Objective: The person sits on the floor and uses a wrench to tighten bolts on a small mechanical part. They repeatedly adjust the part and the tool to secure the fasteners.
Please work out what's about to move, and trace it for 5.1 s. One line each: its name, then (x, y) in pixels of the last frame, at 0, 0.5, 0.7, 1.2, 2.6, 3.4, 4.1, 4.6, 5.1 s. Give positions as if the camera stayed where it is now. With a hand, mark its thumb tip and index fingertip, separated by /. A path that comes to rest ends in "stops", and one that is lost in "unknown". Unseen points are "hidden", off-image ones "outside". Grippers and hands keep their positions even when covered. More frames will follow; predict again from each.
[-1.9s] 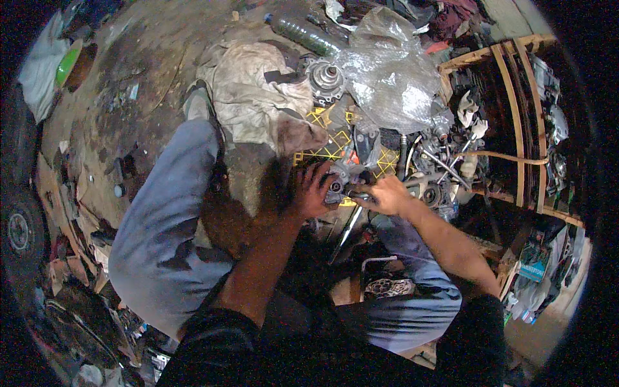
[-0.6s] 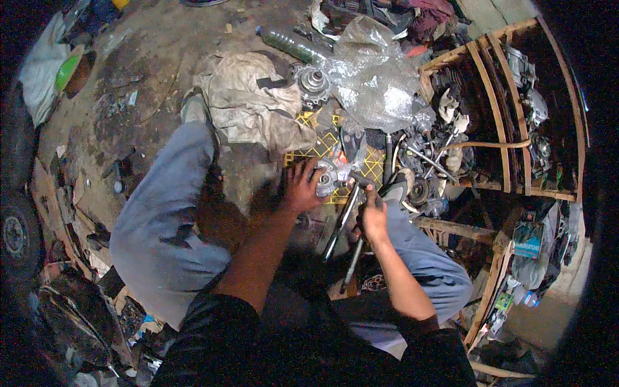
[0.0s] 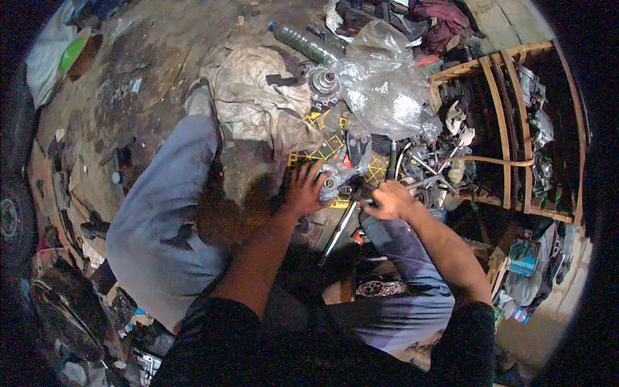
long steel socket wrench: (399, 191) (387, 179) (385, 176) (380, 148) (394, 203) (336, 244) (363, 242) (362, 231) (361, 233)
left hand: (327, 201)/(328, 173) (329, 204)/(329, 174) (330, 204)/(329, 174) (330, 201)/(329, 173) (328, 205)/(329, 174) (321, 201)/(326, 172) (333, 195)/(331, 163) (334, 181)/(335, 172) (333, 177)/(334, 166)
right hand: (364, 209)/(378, 199) (361, 205)/(374, 192) (360, 206)/(372, 192) (368, 189)/(370, 182) (347, 202)/(349, 188) (343, 189)/(340, 200) (390, 190)/(374, 191) (391, 181)/(375, 189) (388, 180)/(374, 193)

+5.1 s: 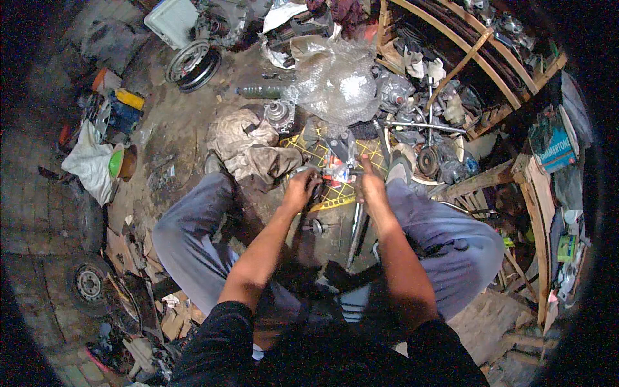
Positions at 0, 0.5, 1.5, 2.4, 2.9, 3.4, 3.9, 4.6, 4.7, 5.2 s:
long steel socket wrench: (364, 217) (364, 216) (359, 217) (367, 179) (345, 141) (359, 150) (363, 154) (373, 195) (368, 205) (313, 221)
left hand: (315, 177)/(312, 168) (313, 177)/(311, 167) (321, 184)/(320, 175) (327, 185)/(318, 178) (330, 188)/(323, 175) (334, 187)/(327, 175) (325, 191)/(315, 170) (320, 187)/(315, 176) stops
right hand: (364, 156)/(360, 174) (369, 157)/(359, 169) (357, 166)/(354, 176) (326, 183)/(330, 179) (331, 187)/(340, 172) (339, 188)/(353, 173) (335, 191)/(350, 179) (339, 194)/(348, 188) (336, 193)/(347, 190) (325, 179)/(317, 188)

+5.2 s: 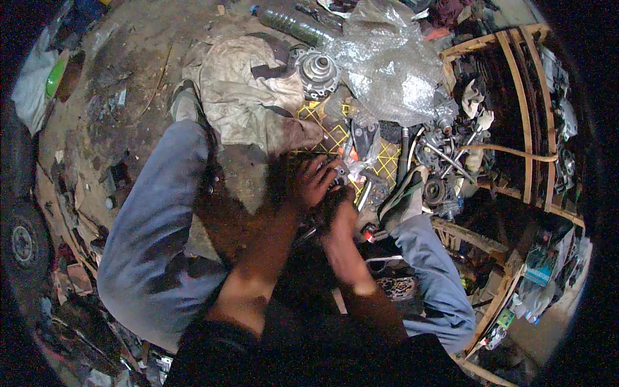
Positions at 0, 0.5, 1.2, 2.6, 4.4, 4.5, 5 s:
long steel socket wrench: (319, 227) (337, 248) (414, 185) (405, 189) (416, 220) (412, 213) (411, 177)
right hand: (349, 184)/(333, 188) (381, 210)/(364, 214) (381, 205)/(388, 195) (372, 200)/(375, 193) (402, 199)/(400, 177) (386, 203)/(388, 186) (377, 204)/(365, 190)

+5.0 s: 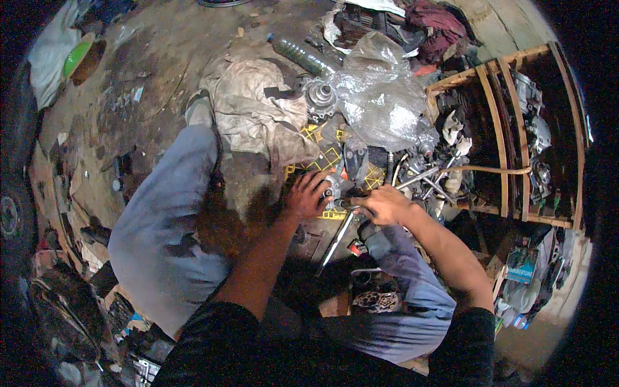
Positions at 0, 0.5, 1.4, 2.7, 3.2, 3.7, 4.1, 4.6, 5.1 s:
long steel socket wrench: (395, 190) (378, 163) (386, 217) (396, 236) (395, 191) (375, 163) (383, 174) (380, 231) (327, 247)
right hand: (365, 213)/(354, 202) (365, 204)/(352, 203) (357, 215)/(356, 200) (378, 196)/(377, 204) (360, 219)/(375, 209) (360, 217)/(368, 198) (357, 216)/(368, 200) (345, 210)/(350, 204) (345, 202)/(336, 208)

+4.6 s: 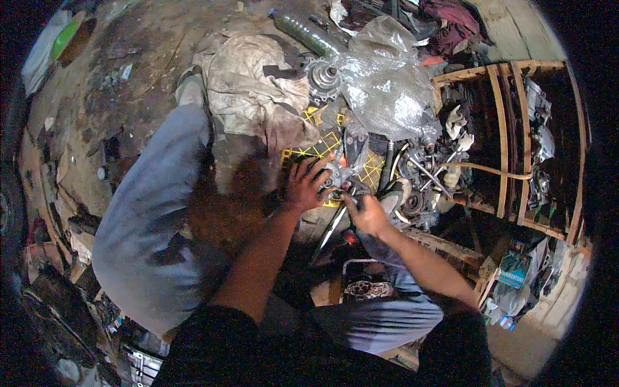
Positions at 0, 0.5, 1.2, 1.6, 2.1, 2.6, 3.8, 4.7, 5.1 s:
long steel socket wrench: (379, 224) (323, 236) (395, 227) (401, 189) (392, 169) (376, 153) (353, 245) (334, 249) (396, 209)
right hand: (344, 200)/(349, 194) (345, 191)/(334, 196) (378, 191)/(374, 206) (375, 209)/(377, 200) (372, 194)/(373, 190) (358, 185)/(362, 183) (340, 211)/(340, 212) (386, 203)/(359, 206) (372, 203)/(375, 189)

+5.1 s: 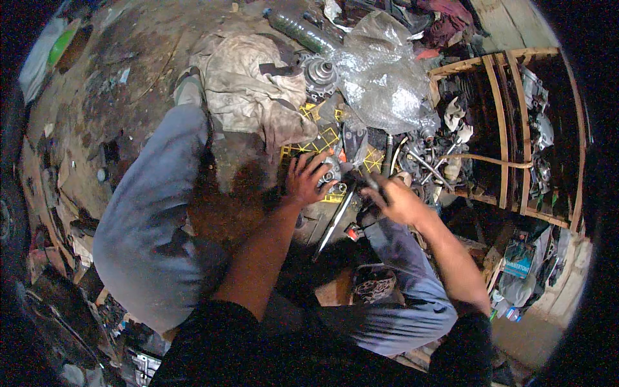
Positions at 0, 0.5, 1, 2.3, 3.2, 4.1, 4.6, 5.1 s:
long steel socket wrench: (397, 200) (393, 172) (375, 149) (326, 230) (386, 203) (376, 154) (391, 177) (349, 233)
right hand: (372, 195)/(375, 182) (371, 195)/(370, 190) (359, 185)/(361, 182) (325, 194)/(327, 199) (369, 183)/(370, 188) (355, 193)/(361, 186) (347, 190)/(361, 190) (346, 190)/(343, 198)

